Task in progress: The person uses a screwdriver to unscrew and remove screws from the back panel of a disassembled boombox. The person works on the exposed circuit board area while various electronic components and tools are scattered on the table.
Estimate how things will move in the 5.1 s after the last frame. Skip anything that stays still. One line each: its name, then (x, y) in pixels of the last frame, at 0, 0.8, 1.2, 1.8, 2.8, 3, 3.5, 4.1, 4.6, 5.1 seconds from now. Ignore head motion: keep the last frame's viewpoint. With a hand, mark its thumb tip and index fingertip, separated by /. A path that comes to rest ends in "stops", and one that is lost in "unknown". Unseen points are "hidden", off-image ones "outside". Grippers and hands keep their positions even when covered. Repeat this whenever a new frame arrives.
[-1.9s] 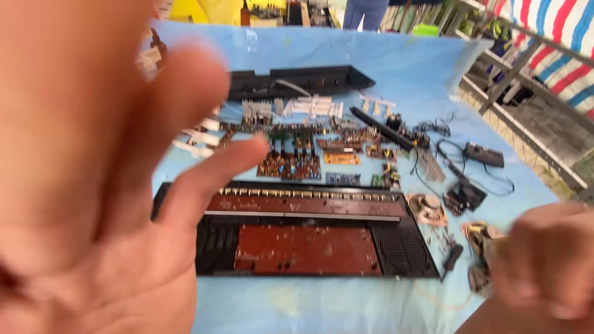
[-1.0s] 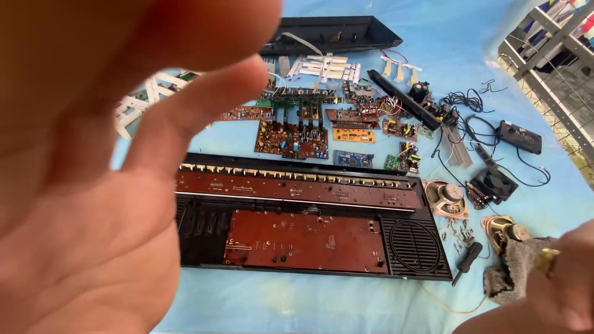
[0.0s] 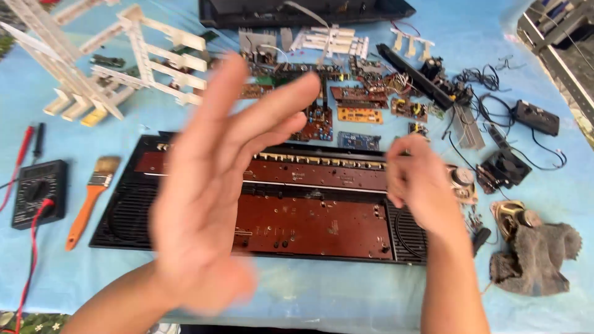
clear tester screwdriver with brass cap: (457, 196) (344, 168) (355, 134) (305, 148) (296, 145) (292, 146) (300, 149) stops
left hand: (246, 252)/(222, 65) (286, 200)/(282, 172) (283, 200)/(280, 170) (284, 200)/(280, 167) (283, 196)/(280, 165) stops
right hand: (409, 168)/(393, 165) (348, 176)/(352, 166) (368, 116)/(360, 123) (302, 135)/(312, 124) (286, 140)/(291, 126) (292, 137)/(284, 123) (302, 137)/(309, 127) (304, 135)/(295, 125) (303, 136)/(291, 128) (305, 137)/(297, 136)

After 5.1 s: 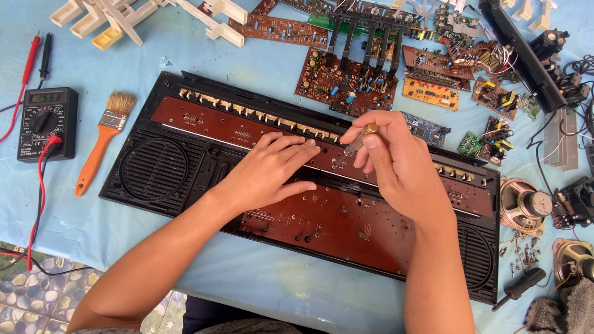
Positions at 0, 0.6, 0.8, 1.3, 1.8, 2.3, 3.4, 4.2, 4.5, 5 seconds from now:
right hand: (369, 136)/(357, 129) (370, 123)/(367, 115) (364, 124)/(371, 120) (370, 129)/(355, 114) (366, 127)/(353, 119) (356, 124)/(371, 128) (362, 127)/(359, 124) (372, 132)/(357, 119) (366, 127)/(357, 122) (371, 125)/(359, 126)

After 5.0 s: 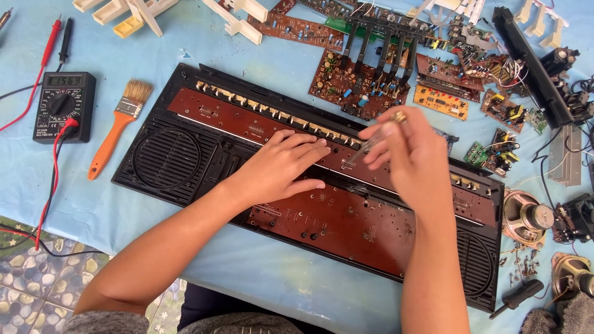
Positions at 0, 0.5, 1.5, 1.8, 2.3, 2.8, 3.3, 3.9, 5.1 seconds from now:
clear tester screwdriver with brass cap: (371, 141) (359, 153) (363, 147) (363, 145) (357, 149) (364, 146) (361, 146) (365, 147) (375, 144)
right hand: (386, 129)/(374, 128) (363, 143)/(364, 148) (378, 136)/(367, 129) (375, 131)/(372, 130) (362, 137)/(364, 133) (378, 137)/(366, 126) (370, 131)/(372, 129) (372, 129)/(373, 131) (369, 146)/(368, 142)

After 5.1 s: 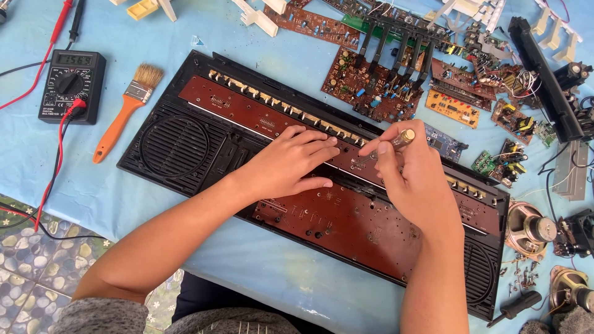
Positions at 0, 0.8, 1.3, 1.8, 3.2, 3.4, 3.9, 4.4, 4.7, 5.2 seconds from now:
clear tester screwdriver with brass cap: (391, 146) (366, 145) (360, 142) (494, 171) (422, 212) (425, 214) (409, 211) (423, 218) (496, 255) (449, 251)
right hand: (385, 147)/(384, 143) (371, 147)/(376, 133) (354, 143)/(370, 146) (502, 164)/(540, 149) (436, 209)/(448, 201) (440, 213)/(452, 204) (426, 209)/(436, 199) (441, 213)/(449, 202) (532, 248)/(523, 228) (484, 207)/(458, 214)

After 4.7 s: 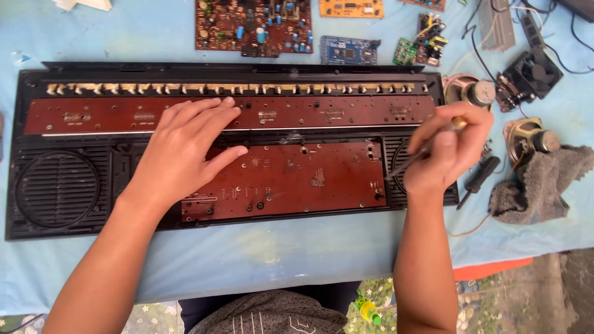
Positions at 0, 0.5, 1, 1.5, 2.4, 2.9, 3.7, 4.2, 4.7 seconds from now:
clear tester screwdriver with brass cap: (422, 150) (388, 163) (399, 160) (395, 162) (422, 139) (405, 142) (421, 135) (411, 145) (406, 143)
right hand: (450, 129)/(441, 110) (402, 104)/(384, 123) (427, 108)/(403, 122) (422, 112)/(400, 124) (464, 111)/(455, 110) (437, 119)/(416, 123) (444, 115)/(423, 133) (437, 120)/(415, 142) (444, 120)/(422, 126)

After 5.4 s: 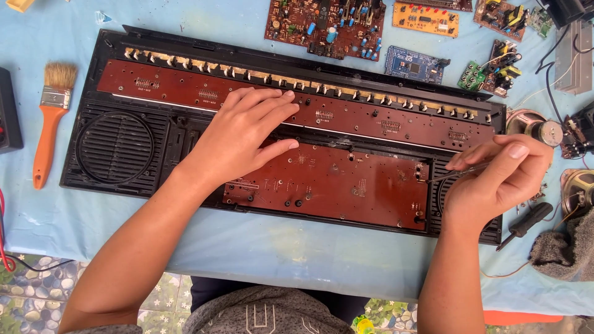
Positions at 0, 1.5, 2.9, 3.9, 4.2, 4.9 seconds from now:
clear tester screwdriver with brass cap: (469, 170) (495, 165) (495, 165) (495, 165) (494, 165) (469, 168)
right hand: (522, 148)/(498, 147) (528, 154)/(492, 160) (528, 152)/(490, 158) (526, 151)/(491, 157) (527, 153)/(490, 158) (502, 143)/(494, 144)

